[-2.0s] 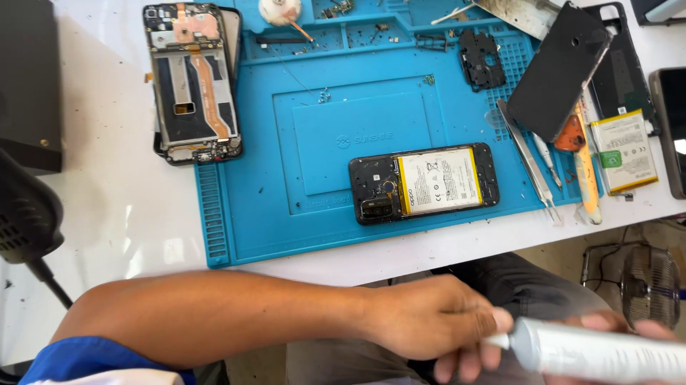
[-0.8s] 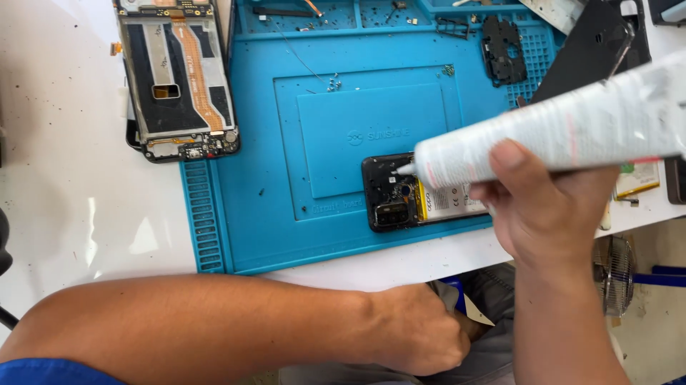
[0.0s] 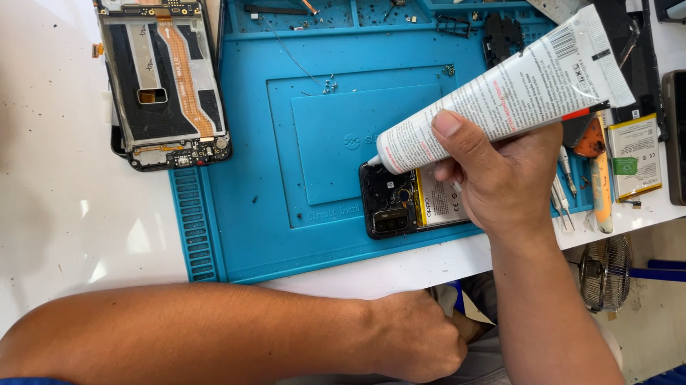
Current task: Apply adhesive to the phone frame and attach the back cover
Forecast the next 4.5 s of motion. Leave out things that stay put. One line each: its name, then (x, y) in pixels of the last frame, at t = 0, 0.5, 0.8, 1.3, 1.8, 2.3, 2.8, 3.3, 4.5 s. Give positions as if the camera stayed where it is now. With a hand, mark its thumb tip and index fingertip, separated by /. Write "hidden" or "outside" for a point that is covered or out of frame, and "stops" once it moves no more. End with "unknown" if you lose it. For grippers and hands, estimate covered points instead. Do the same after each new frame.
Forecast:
white adhesive tube: (506, 101) (510, 101) (517, 101) (532, 103) (545, 103) (566, 106) (584, 108) (593, 107) (593, 112)
left hand: (439, 350)/(442, 351) (440, 349)/(437, 349) (438, 348)/(436, 348) (438, 351)/(432, 349) (437, 347)/(434, 346) (440, 349)/(430, 349) (448, 356)/(428, 350) (448, 356)/(427, 350) (451, 362)/(427, 351)
right hand: (441, 114)/(455, 119) (445, 113)/(454, 119) (453, 112)/(459, 120) (464, 113)/(466, 124) (476, 113)/(478, 123) (498, 112)/(505, 120) (518, 114)/(527, 112) (526, 113)/(537, 116) (526, 116)/(536, 120)

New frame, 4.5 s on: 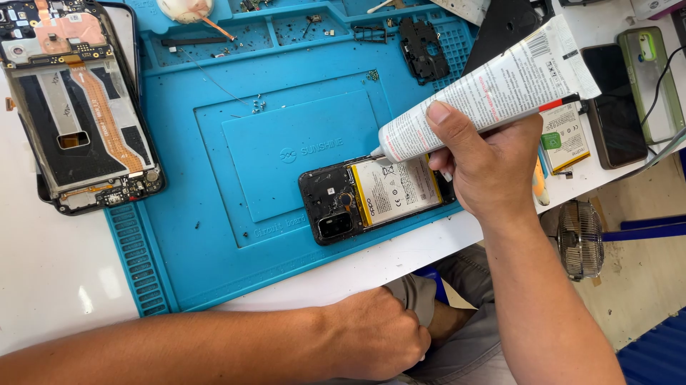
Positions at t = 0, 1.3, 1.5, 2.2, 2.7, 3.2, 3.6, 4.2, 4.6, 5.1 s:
white adhesive tube: (491, 95) (532, 98) (537, 99) (557, 101) (569, 105) (576, 115) (580, 124) (584, 139) (588, 153) (593, 167)
right hand: (435, 107)/(448, 110) (478, 102)/(490, 111) (484, 101)/(496, 107) (507, 100)/(527, 103) (521, 102)/(537, 102) (530, 110)/(553, 107) (534, 118)/(551, 117) (540, 135)/(566, 126) (543, 148)/(564, 140) (546, 164)/(576, 155)

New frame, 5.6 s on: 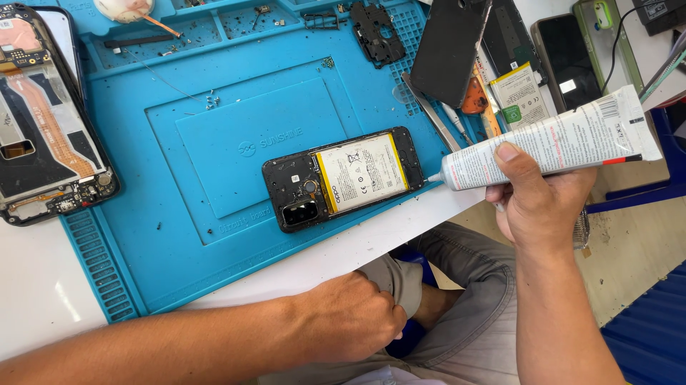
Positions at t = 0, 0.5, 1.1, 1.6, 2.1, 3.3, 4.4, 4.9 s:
white adhesive tube: (550, 143) (556, 149) (379, 122) (368, 120) (370, 125) (376, 144) (380, 166) (388, 171)
left hand: (400, 330)/(379, 320) (400, 329)/(376, 324) (383, 320)/(397, 315) (379, 319)/(397, 313) (379, 320)/(394, 315) (374, 319)/(398, 312) (372, 320)/(414, 307) (373, 322)/(379, 323)
right hand: (504, 146)/(535, 136) (522, 143)/(545, 134) (328, 135)/(353, 117) (316, 134)/(333, 129) (318, 138)/(334, 141) (325, 160)/(343, 168) (330, 181)/(345, 192) (336, 186)/(354, 194)

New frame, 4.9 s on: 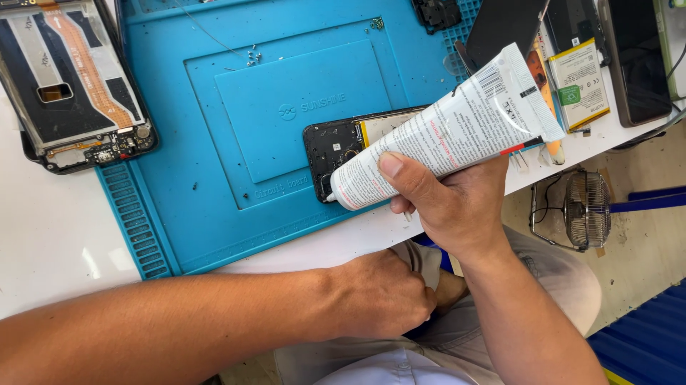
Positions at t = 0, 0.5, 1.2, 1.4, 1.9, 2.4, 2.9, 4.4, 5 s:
white adhesive tube: (446, 139) (461, 140) (487, 138) (494, 137) (507, 138) (523, 138) (536, 138) (575, 141) (589, 142)
left hand: (399, 299)/(404, 301) (402, 304)/(397, 307) (422, 308)/(404, 300) stops
right hand: (388, 152)/(403, 162) (400, 153)/(413, 177) (425, 149)/(437, 169) (430, 148)/(442, 168) (446, 148)/(458, 162) (461, 147)/(478, 147) (476, 145)/(493, 145) (518, 145)/(553, 124) (532, 142)/(558, 138)

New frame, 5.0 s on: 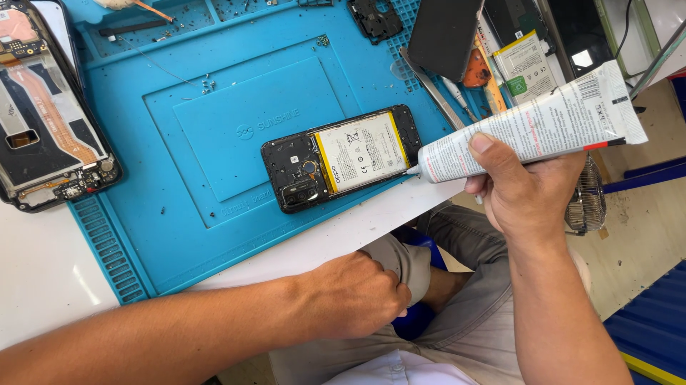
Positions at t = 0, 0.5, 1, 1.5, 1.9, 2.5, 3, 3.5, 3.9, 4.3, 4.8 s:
white adhesive tube: (530, 130) (543, 129) (555, 129) (576, 154) (527, 239) (510, 245) (507, 247) (536, 254) (548, 259) (541, 261) (524, 258)
small white tube cap with pin: hidden hidden hidden (422, 306) (429, 259) (433, 269) (433, 269) (426, 275) (420, 278) stops
left hand: (404, 307)/(385, 299) (404, 308)/(385, 299) (403, 307)/(383, 298) (427, 319)/(411, 305) (438, 271)/(436, 260) (442, 280)/(438, 278) (440, 282)/(438, 280) (437, 286)/(432, 287) (430, 289)/(427, 281) (428, 289)/(424, 286) (421, 289)/(415, 276)
right hand: (478, 136)/(504, 129) (490, 134)/(521, 117) (500, 130)/(524, 133) (575, 153)/(571, 152) (563, 244)/(521, 213) (548, 245)/(501, 223) (544, 246)/(499, 225) (556, 264)/(520, 231) (549, 270)/(527, 241) (545, 270)/(521, 241) (529, 256)/(506, 239)

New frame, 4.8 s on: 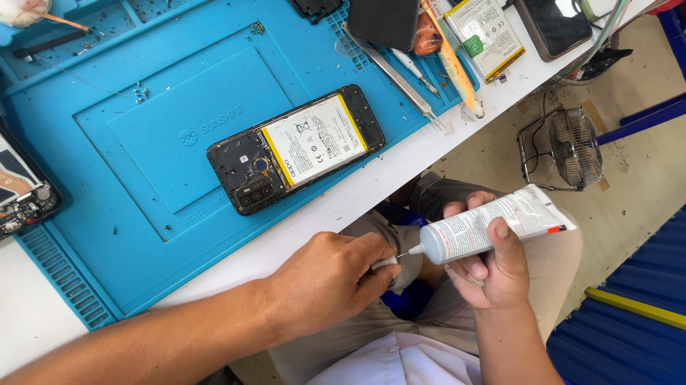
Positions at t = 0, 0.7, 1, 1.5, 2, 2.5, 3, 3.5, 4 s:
white adhesive tube: (494, 226) (495, 238) (487, 238) (482, 241) (475, 238) (471, 187) outside outside outside
small white tube cap with pin: (386, 262) (399, 239) (392, 238) (399, 243) (400, 244) (386, 202) outside outside outside
left hand: (393, 271)/(386, 259) (397, 250)/(399, 242) (407, 272)/(400, 214) (392, 255)/(388, 246) (394, 255)/(391, 247) (357, 208)/(374, 190) outside (79, 0)/outside (141, 27)/(107, 9)
right hand: (497, 223)/(476, 208) (489, 258)/(485, 215) (490, 257)/(479, 216) (485, 257)/(471, 218) (478, 245)/(460, 217) (554, 264)/(471, 208) (577, 228)/(523, 204) (559, 220)/(513, 203) (523, 164)/(516, 150)

